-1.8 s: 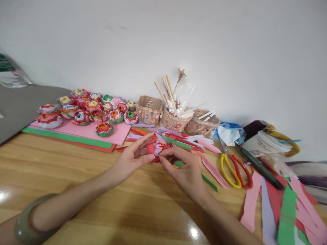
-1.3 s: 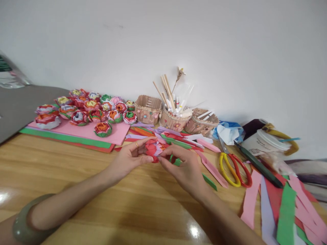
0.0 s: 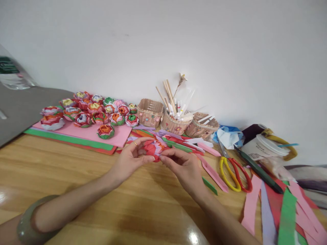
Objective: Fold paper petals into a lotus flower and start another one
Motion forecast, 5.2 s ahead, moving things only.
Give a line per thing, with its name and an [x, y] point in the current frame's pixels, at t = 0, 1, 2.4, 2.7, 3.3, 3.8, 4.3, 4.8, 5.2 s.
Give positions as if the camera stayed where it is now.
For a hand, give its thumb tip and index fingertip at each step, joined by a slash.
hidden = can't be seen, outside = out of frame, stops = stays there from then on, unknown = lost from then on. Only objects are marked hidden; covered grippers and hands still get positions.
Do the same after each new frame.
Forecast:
red and lilac paper lotus flower: [154, 150] [156, 151] [157, 155] [159, 156] [157, 155] [155, 153] [154, 152] [152, 147] [154, 148]
left hand: [156, 158]/[152, 141] [155, 157]/[153, 142] [157, 163]/[157, 145] [158, 165]/[159, 146] [157, 165]/[160, 147] [157, 162]/[157, 144] [157, 155]/[153, 143] [154, 151]/[150, 140] [154, 154]/[156, 136]
right hand: [160, 157]/[159, 159] [160, 157]/[157, 157] [159, 161]/[159, 166] [158, 163]/[160, 168] [158, 164]/[159, 168] [160, 160]/[158, 166] [164, 157]/[159, 157] [169, 159]/[158, 150] [167, 157]/[159, 154]

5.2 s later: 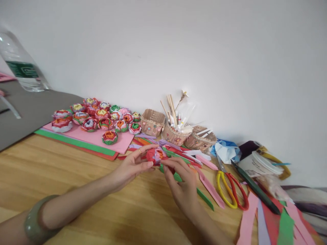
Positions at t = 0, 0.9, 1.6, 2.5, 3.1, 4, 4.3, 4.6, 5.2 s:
red and lilac paper lotus flower: [155, 157] [151, 159] [151, 157] [151, 162] [153, 164] [155, 156] [156, 157] stops
left hand: [154, 163]/[157, 146] [143, 169]/[152, 149] [146, 170]/[154, 142] [146, 171]/[157, 149] [149, 172]/[161, 152] [153, 159]/[153, 150] [155, 164]/[156, 148] [156, 166]/[156, 149] [156, 166]/[155, 151]
right hand: [166, 167]/[159, 164] [169, 167]/[164, 167] [164, 173]/[158, 173] [155, 175]/[157, 152] [156, 171]/[158, 160] [164, 166]/[161, 163] [163, 164]/[160, 164] [161, 166]/[159, 169] [162, 167]/[160, 170]

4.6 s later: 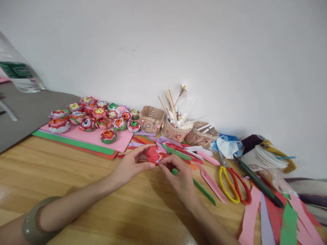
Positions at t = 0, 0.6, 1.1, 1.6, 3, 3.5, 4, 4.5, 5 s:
left hand: [156, 164]/[155, 146] [156, 164]/[155, 148] [157, 168]/[157, 150] [157, 166]/[156, 150] [158, 169]/[159, 151] [158, 170]/[157, 150] [157, 170]/[159, 150] [157, 170]/[160, 150] [156, 173]/[161, 152]
right hand: [161, 163]/[159, 166] [162, 165]/[160, 168] [158, 165]/[158, 168] [161, 164]/[157, 168] [160, 163]/[160, 170] [160, 166]/[157, 170] [159, 166]/[157, 176] [159, 168]/[156, 173] [159, 170]/[158, 175]

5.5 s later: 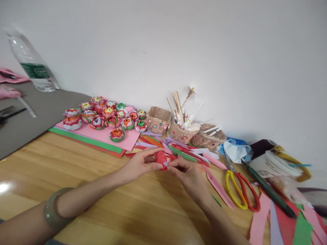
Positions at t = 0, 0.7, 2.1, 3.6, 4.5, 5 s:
left hand: [164, 167]/[166, 151] [160, 160]/[161, 148] [161, 163]/[164, 148] [161, 165]/[163, 151] [161, 168]/[165, 152] [162, 169]/[166, 153]
right hand: [166, 167]/[165, 170] [175, 162]/[169, 161] [171, 165]/[169, 168] [168, 163]/[165, 165] [168, 164]/[167, 169] [166, 167]/[166, 169]

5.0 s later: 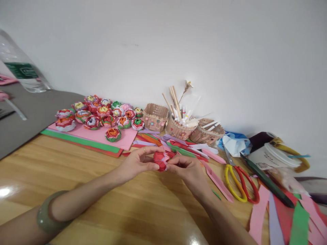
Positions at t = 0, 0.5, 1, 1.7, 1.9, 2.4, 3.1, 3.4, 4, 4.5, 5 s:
left hand: [160, 167]/[164, 151] [159, 167]/[165, 150] [161, 170]/[165, 154] [160, 167]/[162, 152] [160, 167]/[160, 152] [160, 172]/[162, 155] [160, 172]/[161, 155] [161, 171]/[159, 152] [159, 166]/[157, 149] [159, 167]/[158, 150] [161, 171]/[158, 152]
right hand: [164, 165]/[164, 167] [166, 163]/[163, 167] [164, 165]/[163, 168] [168, 162]/[162, 163] [167, 162]/[162, 164] [164, 167]/[164, 170] [164, 165]/[164, 169] [166, 161]/[163, 164] [169, 161]/[166, 160] [173, 161]/[169, 161] [172, 164]/[168, 165]

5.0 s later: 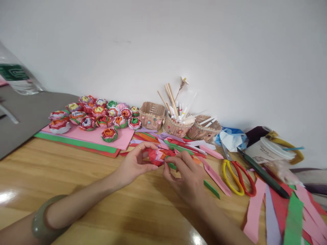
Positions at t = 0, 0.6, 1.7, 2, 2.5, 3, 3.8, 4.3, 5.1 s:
left hand: [158, 169]/[155, 150] [157, 166]/[157, 153] [158, 164]/[156, 145] [160, 163]/[158, 149] [159, 161]/[155, 148] [156, 157]/[154, 147] stops
right hand: [169, 162]/[165, 163] [167, 160]/[162, 161] [164, 161]/[160, 164] [165, 162]/[161, 165] [168, 158]/[165, 160] [166, 156]/[161, 162] [165, 156]/[165, 167] [165, 159]/[162, 166] [167, 160]/[160, 164]

